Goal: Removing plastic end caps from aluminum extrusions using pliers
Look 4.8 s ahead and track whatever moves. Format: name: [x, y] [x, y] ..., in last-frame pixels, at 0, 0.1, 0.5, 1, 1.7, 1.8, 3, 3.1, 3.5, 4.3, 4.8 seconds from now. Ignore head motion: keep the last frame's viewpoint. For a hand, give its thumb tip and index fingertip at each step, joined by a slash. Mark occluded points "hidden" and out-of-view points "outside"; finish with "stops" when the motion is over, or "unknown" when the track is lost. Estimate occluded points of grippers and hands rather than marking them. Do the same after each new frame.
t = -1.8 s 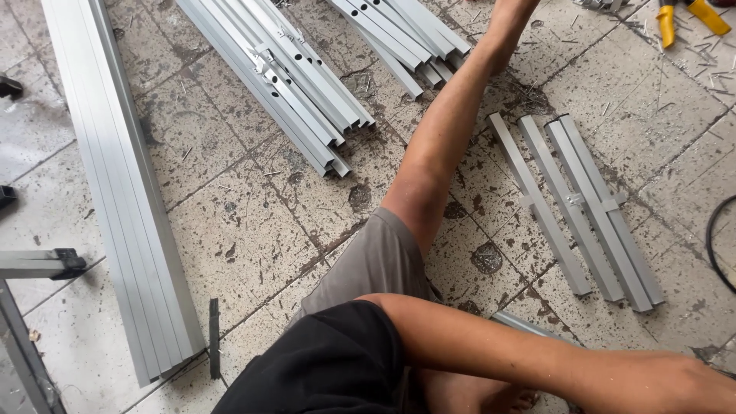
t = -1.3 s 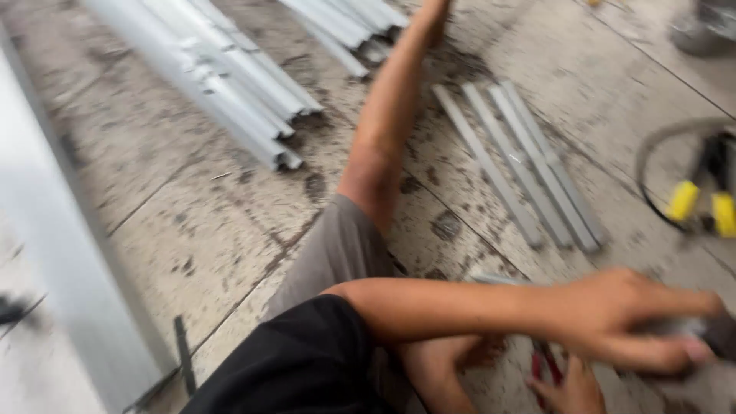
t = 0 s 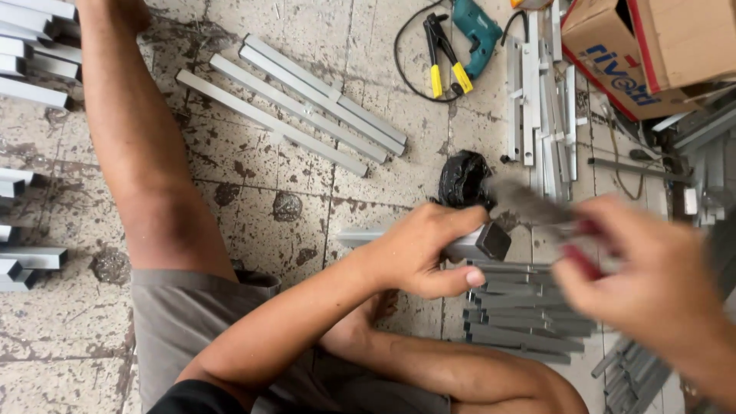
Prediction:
red-handled pliers: [554, 224] [704, 255] [506, 249] [528, 224] [435, 239] [435, 239] [435, 239] [435, 239] [437, 249] [441, 269] [474, 240]
square aluminum tube: [423, 240] [419, 237] [411, 249] [385, 192] [300, 169] [298, 168] [465, 236] [463, 237] [453, 231] [433, 225] [450, 246]
black plastic end cap: hidden hidden hidden hidden hidden hidden [533, 234] [538, 237] [533, 231] [500, 210] [513, 237]
left hand: [484, 268]/[470, 248] [487, 281]/[465, 250] [487, 278]/[482, 261] [402, 212]/[403, 211] [336, 211]/[342, 188] [353, 237]/[364, 216] [517, 256]/[514, 221] [514, 255]/[512, 219] [508, 255]/[507, 221] [492, 225]/[483, 219] [513, 253]/[489, 254]
right hand: [580, 258]/[584, 244] [661, 249]/[643, 246] [547, 275]/[547, 250] [504, 236]/[507, 215] [470, 183]/[471, 179] [465, 187]/[471, 170] [534, 251]/[548, 241] [538, 256]/[549, 245] [527, 252]/[543, 246] [439, 241]/[452, 202] [465, 247]/[463, 249]

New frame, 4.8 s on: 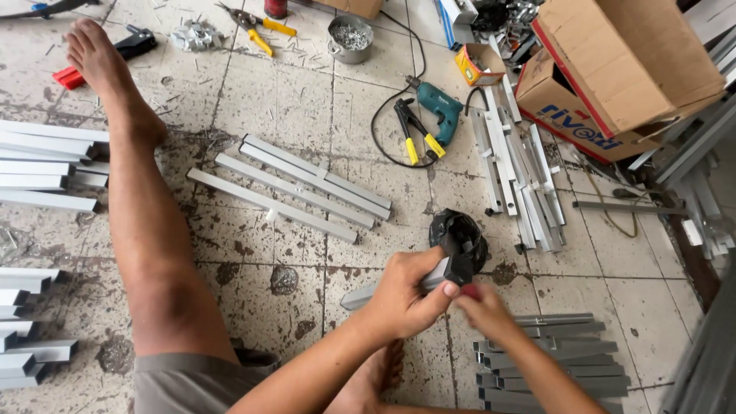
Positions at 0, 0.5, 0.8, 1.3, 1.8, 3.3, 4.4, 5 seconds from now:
red-handled pliers: [469, 292] [556, 284] [587, 271] [584, 289] [516, 267] [475, 315] [588, 297] [448, 294]
square aluminum tube: [408, 285] [419, 291] [421, 292] [415, 279] [413, 287] [308, 182] [298, 196] [298, 196]
square aluminum tube: hidden hidden hidden hidden hidden hidden [500, 268] [426, 285]
black plastic end cap: [460, 270] [492, 282] [494, 285] [477, 267] [467, 283] [392, 193] hidden hidden
black plastic end cap: hidden hidden hidden hidden hidden hidden [440, 207] [468, 258]
left hand: [457, 283]/[447, 290] [487, 300]/[463, 302] [485, 303]/[462, 307] [470, 281]/[451, 289] [472, 306]/[449, 300] [302, 181]/[279, 187] [442, 214]/[435, 206] [472, 277]/[463, 264]
right hand: [450, 296]/[449, 298] [495, 305]/[531, 303] [499, 309]/[534, 295] [544, 307]/[551, 300] [532, 312]/[531, 304] [487, 328]/[489, 317] [526, 263]/[559, 278] [431, 274]/[465, 286]

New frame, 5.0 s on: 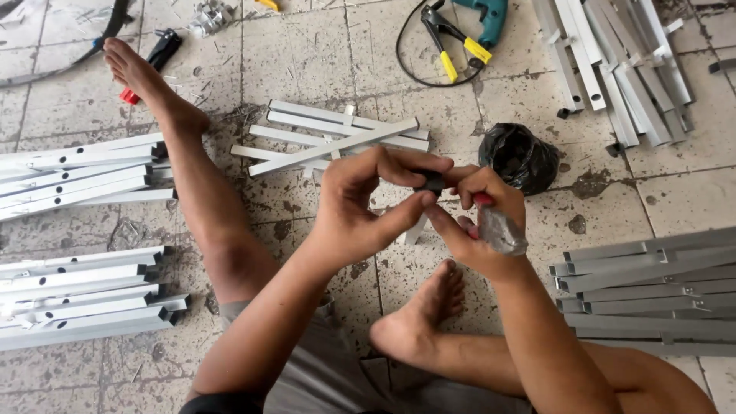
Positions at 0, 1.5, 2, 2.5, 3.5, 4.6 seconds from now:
red-handled pliers: [492, 224] [498, 249] [509, 218] [559, 204] [526, 206] [483, 151]
square aluminum tube: [420, 219] [417, 229] [441, 192] [428, 225] [411, 234] [328, 193]
black plastic end cap: [429, 181] [424, 191] [466, 171] [493, 205] [473, 220] [245, 183]
left hand: [437, 202]/[423, 188] [429, 205]/[414, 200] [459, 185]/[459, 156] [481, 219]/[490, 208] [479, 236]/[480, 217] [340, 202]/[305, 203]
right hand: [425, 206]/[468, 213] [417, 217]/[464, 231] [458, 203]/[497, 219] [579, 247]/[599, 244] [560, 247]/[559, 230] [490, 167]/[502, 162]

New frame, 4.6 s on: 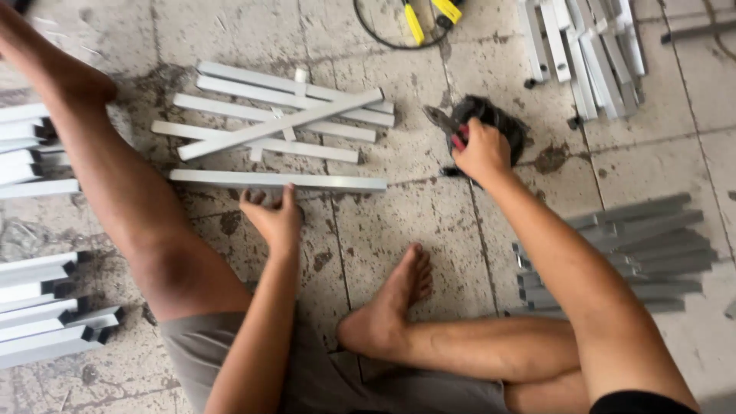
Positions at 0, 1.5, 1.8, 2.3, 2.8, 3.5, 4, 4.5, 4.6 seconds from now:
red-handled pliers: [450, 128] [699, 292] [713, 302] [721, 365] [570, 240] [693, 168] [648, 257] [532, 257] [530, 273]
square aluminum tube: [278, 181] [466, 243] [459, 257] [432, 275] [412, 246] [413, 244] [450, 237] [288, 125] [274, 103]
black plastic end cap: hidden [527, 240] [527, 264] [536, 272] [500, 234] [510, 241] [563, 229] [408, 115] [391, 103]
left hand: [293, 191]/[250, 193] [501, 281]/[511, 232] [502, 296]/[516, 248] [487, 321]/[514, 276] [488, 276]/[492, 232] [496, 288]/[498, 245] [538, 267]/[538, 237] [406, 122]/[393, 115] [357, 115]/[363, 93]
right hand: [457, 146]/[469, 140] [544, 258]/[598, 271] [540, 278]/[599, 294] [537, 290]/[603, 300] [601, 257]/[615, 268] [635, 236]/[632, 221] [651, 274]/[664, 277] [552, 266]/[543, 249] [547, 279]/[544, 269]

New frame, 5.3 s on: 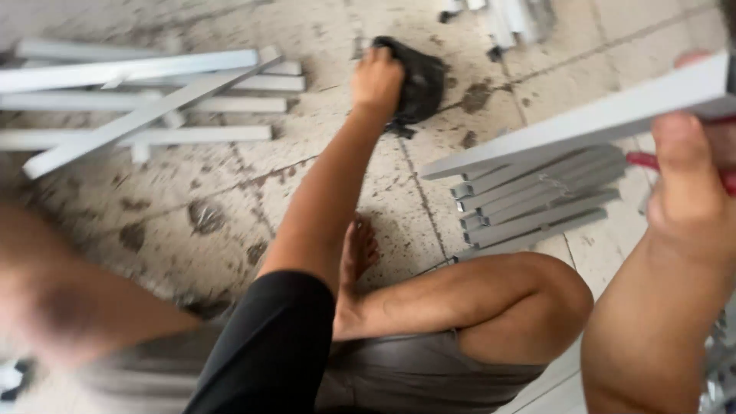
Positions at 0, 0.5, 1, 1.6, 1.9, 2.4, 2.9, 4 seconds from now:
red-handled pliers: [684, 164] [573, 155] [413, 183] [420, 217] [440, 204] [485, 152] [477, 210] [356, 85]
square aluminum tube: [581, 123] [418, 158] [297, 185] [305, 215] [317, 219] [325, 228] [296, 257] [232, 185]
black plastic end cap: hidden hidden [240, 184] [298, 183] [324, 183] [394, 208] hidden [100, 174]
left hand: [390, 88]/[391, 70] [376, 67]/[382, 46] [263, 220]/[233, 201] [298, 240]/[305, 193] [339, 238]/[309, 201] [395, 237]/[297, 112] [399, 261]/[308, 138] [171, 176]/[95, 177]
right hand: [672, 110]/[679, 75] [473, 136]/[531, 136] [304, 176]/[356, 177] [309, 207]/[357, 195] [337, 202]/[385, 193] [531, 191]/[544, 182] [529, 229]/[514, 220] [374, 106]/[378, 87]

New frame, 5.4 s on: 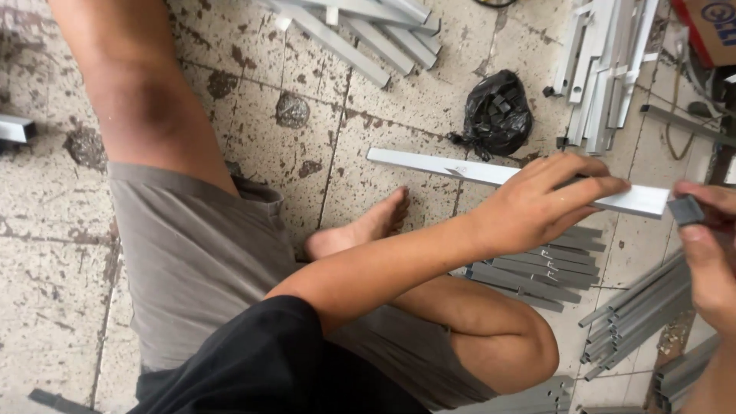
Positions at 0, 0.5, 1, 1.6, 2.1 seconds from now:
red-handled pliers: hidden hidden [722, 261] outside [716, 215]
square aluminum tube: [517, 178] [502, 171] [520, 168] [509, 156] [499, 166]
black plastic end cap: [685, 210] [689, 223] [693, 234] [612, 178] [596, 197]
left hand: [604, 208]/[621, 181] [591, 195]/[623, 176] [593, 190]/[616, 152] [558, 195]/[576, 152] [543, 203]/[563, 161]

